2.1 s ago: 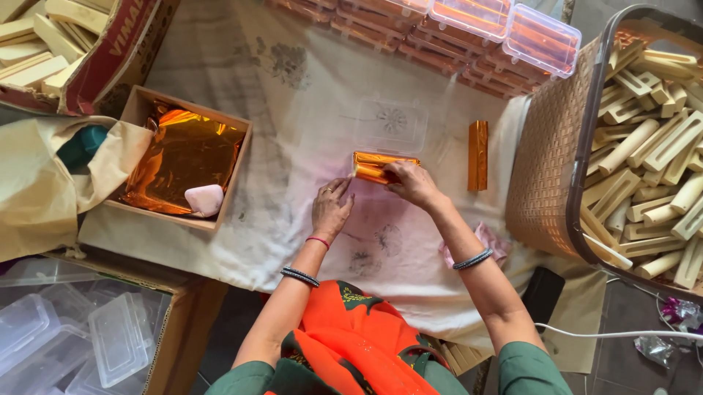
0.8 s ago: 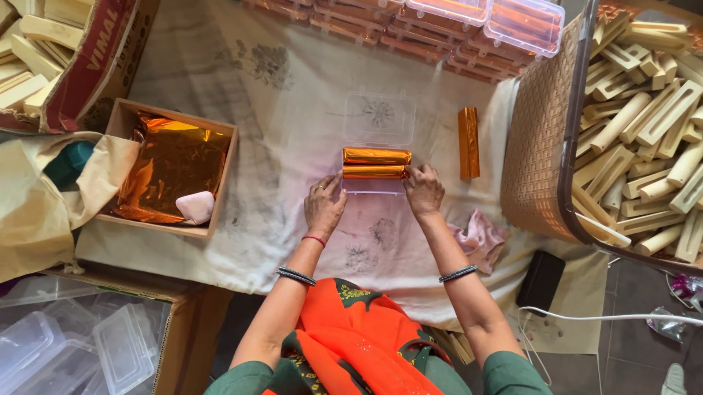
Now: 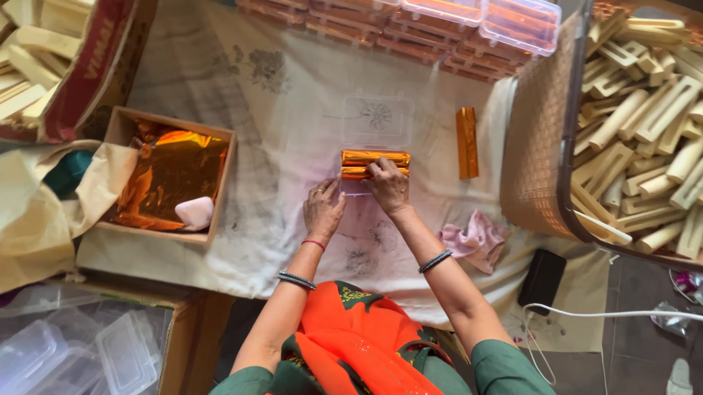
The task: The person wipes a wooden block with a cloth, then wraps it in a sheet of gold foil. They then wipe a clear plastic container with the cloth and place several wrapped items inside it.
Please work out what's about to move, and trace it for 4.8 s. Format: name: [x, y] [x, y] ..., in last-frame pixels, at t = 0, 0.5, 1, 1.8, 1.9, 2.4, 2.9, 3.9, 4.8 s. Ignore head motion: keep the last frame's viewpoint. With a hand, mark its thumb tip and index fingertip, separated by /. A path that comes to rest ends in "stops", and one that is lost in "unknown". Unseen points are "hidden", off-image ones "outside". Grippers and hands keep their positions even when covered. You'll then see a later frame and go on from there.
gold foil-wrapped block: [467, 143] [465, 134] [448, 152] [365, 182] [366, 181] [367, 182] [374, 184] stops
left hand: [343, 195]/[339, 175] [342, 196]/[338, 174] [341, 196]/[338, 175] [341, 194]/[337, 174] [342, 194]/[337, 174] [342, 193]/[337, 173] [351, 199]/[344, 172] [364, 194]/[360, 179] [352, 195]/[359, 178]
right hand: [364, 182]/[369, 170] [459, 154]/[473, 148] [450, 164]/[453, 158] [392, 191]/[382, 180] [391, 192]/[379, 179] [388, 192]/[373, 175] [415, 191]/[417, 181] [397, 194]/[397, 182] [391, 193]/[396, 181]

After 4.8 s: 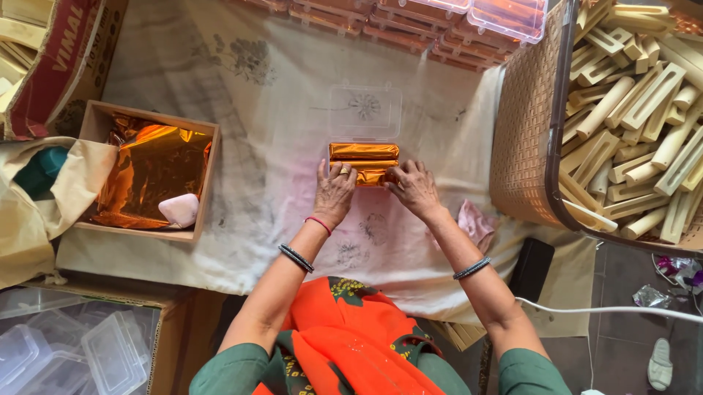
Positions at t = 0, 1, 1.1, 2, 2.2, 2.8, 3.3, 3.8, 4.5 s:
left hand: [345, 188]/[352, 171] [356, 188]/[347, 170] [356, 188]/[348, 170] [353, 195]/[346, 168] [361, 200]/[356, 172] [355, 191]/[359, 170] [350, 189]/[358, 171] [362, 186]/[356, 176] [357, 179]/[345, 151]
right hand: [385, 185]/[389, 173] [398, 172]/[393, 164] [399, 180]/[385, 168] [401, 181]/[396, 167] [384, 190]/[373, 176] [393, 185]/[392, 172] [391, 188]/[394, 177] [396, 179]/[394, 175] [396, 173]/[400, 171]

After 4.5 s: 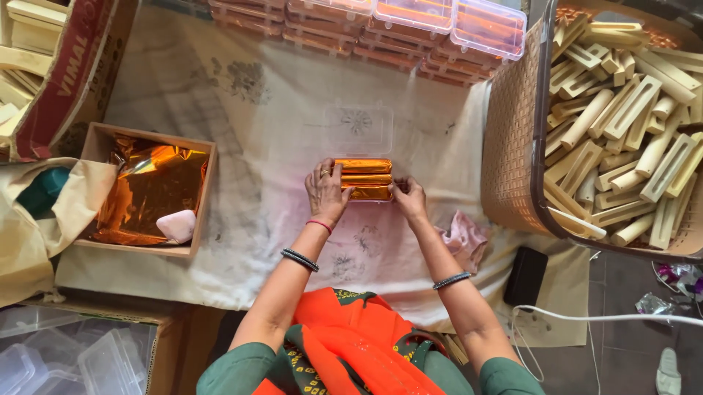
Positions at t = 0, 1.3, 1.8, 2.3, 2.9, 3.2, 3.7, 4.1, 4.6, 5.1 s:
gold foil-wrapped block: [365, 193] [360, 189] [351, 190] [351, 193] [356, 192] [357, 195] [356, 193] [350, 192] [351, 195] [356, 195]
left hand: [353, 190]/[340, 164] [344, 194]/[342, 182] [340, 196]/[333, 182] [337, 194]/[330, 187] [329, 190]/[326, 186] [328, 192]/[320, 180] [329, 194]/[327, 189] stops
right hand: [391, 185]/[395, 183] [378, 160]/[384, 150] [352, 196]/[350, 185] [357, 191]/[361, 187] [378, 189]/[384, 186] [389, 191]/[391, 186] [382, 192]/[382, 188] [361, 196]/[357, 185] [359, 195]/[361, 190] [386, 190]/[390, 187]

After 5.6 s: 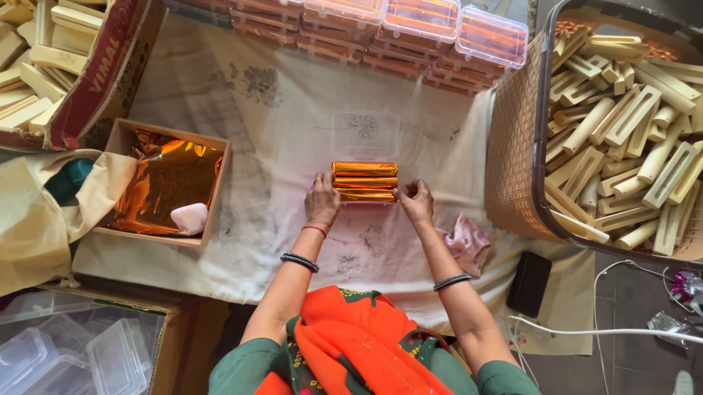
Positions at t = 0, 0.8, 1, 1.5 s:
clear plastic container with hinged lid: [365, 160] [367, 162] [368, 172] [365, 184]
left hand: [333, 188]/[332, 175] [337, 201]/[331, 190] [334, 199]/[331, 189] [341, 201]/[331, 188]
right hand: [395, 189]/[408, 186] [396, 142]/[405, 136] [416, 143]/[406, 145] [400, 192]/[404, 181]

